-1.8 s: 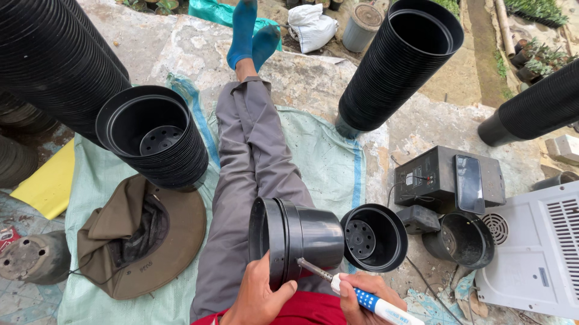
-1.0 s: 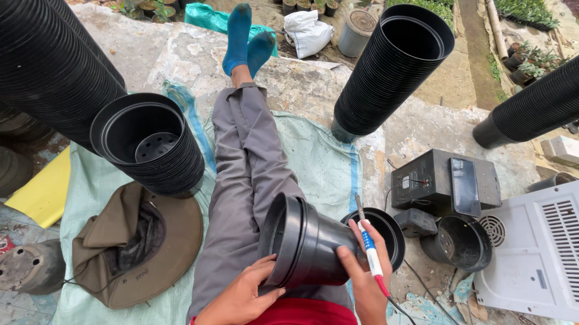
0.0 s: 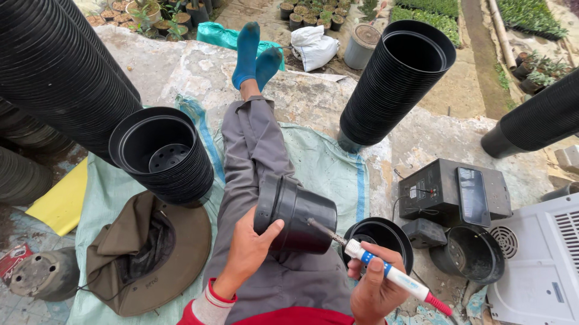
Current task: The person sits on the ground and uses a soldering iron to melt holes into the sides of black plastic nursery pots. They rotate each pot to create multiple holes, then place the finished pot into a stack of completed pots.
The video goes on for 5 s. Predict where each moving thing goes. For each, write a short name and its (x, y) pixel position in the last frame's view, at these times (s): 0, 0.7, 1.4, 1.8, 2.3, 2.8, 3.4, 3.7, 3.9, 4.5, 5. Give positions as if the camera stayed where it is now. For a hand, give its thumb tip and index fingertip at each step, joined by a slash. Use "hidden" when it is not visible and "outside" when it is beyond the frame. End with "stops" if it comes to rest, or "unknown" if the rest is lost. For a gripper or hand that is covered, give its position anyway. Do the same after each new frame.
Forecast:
white and blue soldering iron: (371, 259) (343, 257) (339, 259) (334, 258) (382, 266) (421, 285) outside outside outside outside (445, 304)
black plastic pot with rim holes: (273, 209) (262, 203) (261, 206) (263, 209) (257, 208) (91, 147) (392, 232) (380, 250) (382, 247) (377, 232) (373, 220)
black plastic pot: (305, 218) (296, 206) (297, 208) (300, 210) (290, 207) (145, 135) (152, 141) stops
black plastic pot: (380, 242) (380, 242) (380, 242) (380, 242) (380, 242) (380, 242) (380, 242) (380, 242) (380, 242) (380, 242) (399, 244)
left hand: (280, 220)/(280, 207) (273, 217)/(273, 205) (274, 220)/(276, 207) (282, 242)/(282, 214) (269, 224)/(257, 201) (160, 154)/(135, 153) (376, 270)/(382, 267) (378, 294)/(374, 280) (381, 286)/(379, 278) (388, 269)/(380, 260) (389, 242)/(379, 233)
right hand: (379, 258)/(369, 248) (334, 248)/(336, 243) (326, 251)/(330, 245) (319, 250)/(325, 245) (385, 260)/(380, 254) (447, 282)/(444, 279) outside outside/(488, 324) outside/(493, 320) (471, 323)/(473, 311) (434, 292)/(440, 283)

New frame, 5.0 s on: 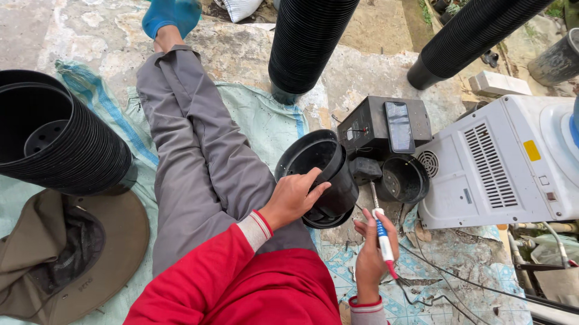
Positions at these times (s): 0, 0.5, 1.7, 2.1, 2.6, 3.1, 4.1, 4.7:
white and blue soldering iron: (381, 228) (333, 221) (374, 171) (370, 184) (375, 227) (338, 244) (312, 234) (312, 235)
black plastic pot with rim holes: (309, 168) (268, 147) (277, 178) (277, 209) (217, 184) (215, 191) stops
black plastic pot: (329, 185) (293, 157) (325, 232) (298, 238) (250, 191) stops
left hand: (327, 186)/(317, 179) (261, 152)/(260, 147) (249, 174)/(257, 163) (274, 244)/(277, 217) (239, 205)/(221, 184) (228, 206)/(219, 189) (234, 208)/(236, 204) (234, 209)/(237, 202)
right hand: (371, 221)/(375, 211) (320, 226)/(326, 220) (355, 178)/(373, 166) (377, 184)/(373, 177) (367, 221)/(367, 207) (330, 237)/(329, 231) (300, 226)/(302, 222) (300, 227)/(302, 222)

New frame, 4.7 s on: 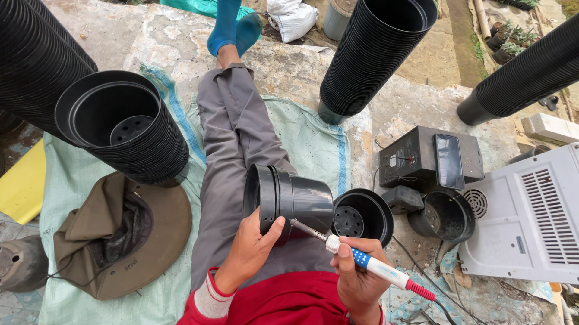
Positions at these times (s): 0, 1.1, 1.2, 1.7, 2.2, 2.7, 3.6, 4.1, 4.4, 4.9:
white and blue soldering iron: (355, 255) (369, 250) (396, 239) (349, 216) (355, 221) (379, 255) (365, 255) (344, 254) (400, 257) (347, 218)
black plastic pot with rim holes: (262, 200) (267, 200) (266, 199) (261, 222) (262, 213) (262, 217) (264, 217) (265, 217) (267, 211) (265, 225)
black plastic pot: (300, 205) (305, 204) (304, 202) (301, 221) (300, 213) (301, 215) (304, 215) (305, 215) (306, 212) (304, 222)
left hand: (281, 217)/(283, 211) (287, 234)/(290, 211) (284, 233)/(288, 211) (264, 210)/(271, 197) (278, 210)/(285, 199) (279, 218)/(284, 205) (284, 225)/(288, 205) (279, 232)/(287, 205) (284, 235)/(287, 207) (278, 226)/(281, 212)
right hand: (344, 245)/(345, 241) (359, 235)/(359, 231) (378, 225)/(379, 216) (315, 234)/(339, 200) (335, 225)/(352, 200) (377, 243)/(369, 237) (355, 243)/(350, 239) (330, 247)/(334, 239) (386, 240)/(381, 227) (319, 234)/(341, 202)

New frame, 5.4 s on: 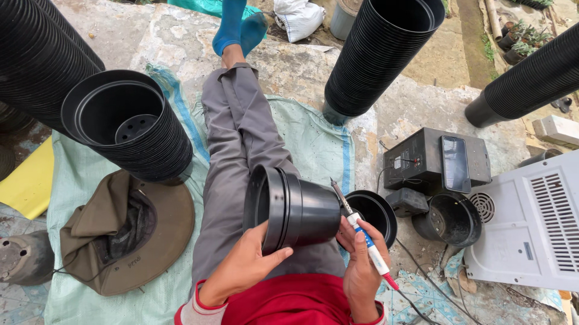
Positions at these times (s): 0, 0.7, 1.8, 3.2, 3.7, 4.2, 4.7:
white and blue soldering iron: (362, 235) (356, 239) (365, 270) (357, 272) (436, 262) (444, 257) (438, 259)
black plastic pot with rim holes: (268, 209) (261, 218) (262, 217) (264, 223) (244, 206) (97, 174) (31, 139)
black plastic pot: (308, 211) (299, 218) (302, 218) (306, 220) (301, 212) (185, 147) (97, 110)
left hand: (291, 248)/(291, 227) (281, 232)/(284, 216) (281, 234)/(285, 222) (293, 258)/(290, 232) (261, 256)/(263, 247) (182, 210)/(165, 203) (132, 162)/(123, 154)
right hand: (359, 232)/(358, 218) (352, 235)/(349, 222) (352, 261)/(356, 255) (342, 262)/(349, 253) (445, 253)/(434, 247) (434, 240)/(431, 244) (444, 250)/(443, 245)

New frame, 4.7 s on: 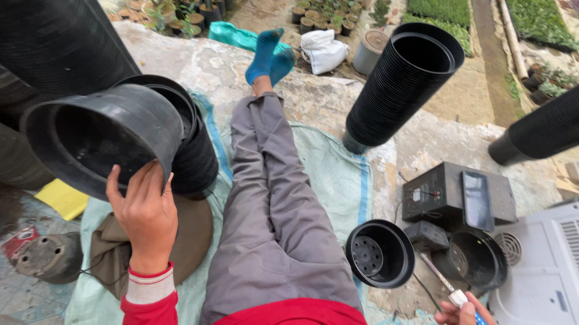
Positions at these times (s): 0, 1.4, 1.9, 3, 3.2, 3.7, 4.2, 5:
white and blue soldering iron: (460, 300) outside (421, 289) (403, 264) (418, 281) (424, 301) (402, 273) (427, 309)
black plastic pot with rim holes: (95, 147) (377, 230) (362, 220) (361, 218) (355, 207) (314, 221) (318, 237) (286, 226)
black plastic pot: (145, 126) (157, 125) stops
black plastic pot: (380, 254) (380, 254) (380, 254) (372, 235) (384, 227) (364, 239) (362, 243) (323, 231)
left hand: (171, 173)/(164, 165) (373, 263)/(373, 258) (373, 248)/(372, 238) (374, 249)/(370, 242) (366, 228)/(359, 224) (306, 236)/(314, 223) (303, 266)/(316, 243) (303, 260)/(298, 238)
right hand: (466, 290)/(465, 285) outside (408, 272)/(421, 266) (381, 250)/(402, 242) (398, 266)/(416, 257) (411, 291)/(424, 275) (353, 302)/(403, 255) outside/(443, 299)

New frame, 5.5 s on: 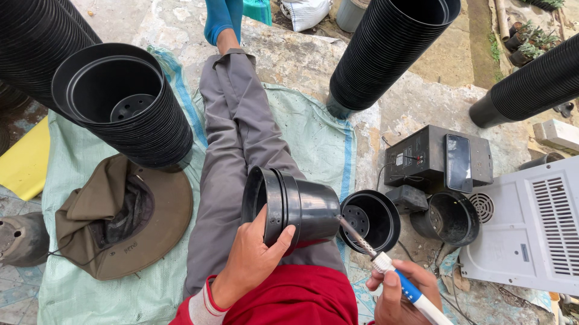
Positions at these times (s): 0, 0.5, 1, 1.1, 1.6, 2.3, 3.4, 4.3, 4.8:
white and blue soldering iron: (398, 278) (398, 285) (379, 278) (375, 276) (373, 274) (370, 267) (369, 225) (389, 255) (381, 287)
black plastic pot with rim holes: (264, 204) (262, 207) (263, 210) (263, 209) (263, 211) (264, 211) (285, 212) (268, 211) (269, 211)
black plastic pot: (306, 210) (303, 212) (305, 213) (305, 212) (306, 213) (307, 213) (329, 215) (308, 216) (310, 215)
left hand: (291, 227)/(286, 205) (285, 228)/(281, 231) (288, 230)/(281, 239) (288, 231)/(281, 240) (290, 232)/(285, 239) (292, 233)/(290, 237) (301, 264)/(306, 246) (286, 233)/(290, 232) (289, 230)/(285, 240)
right hand: (394, 272)/(401, 260) (375, 270)/(383, 260) (359, 266)/(364, 257) (356, 264)/(362, 255) (354, 262)/(360, 252) (347, 258)/(354, 248) (342, 227)/(359, 200) (374, 247)/(384, 231) (368, 272)/(371, 266)

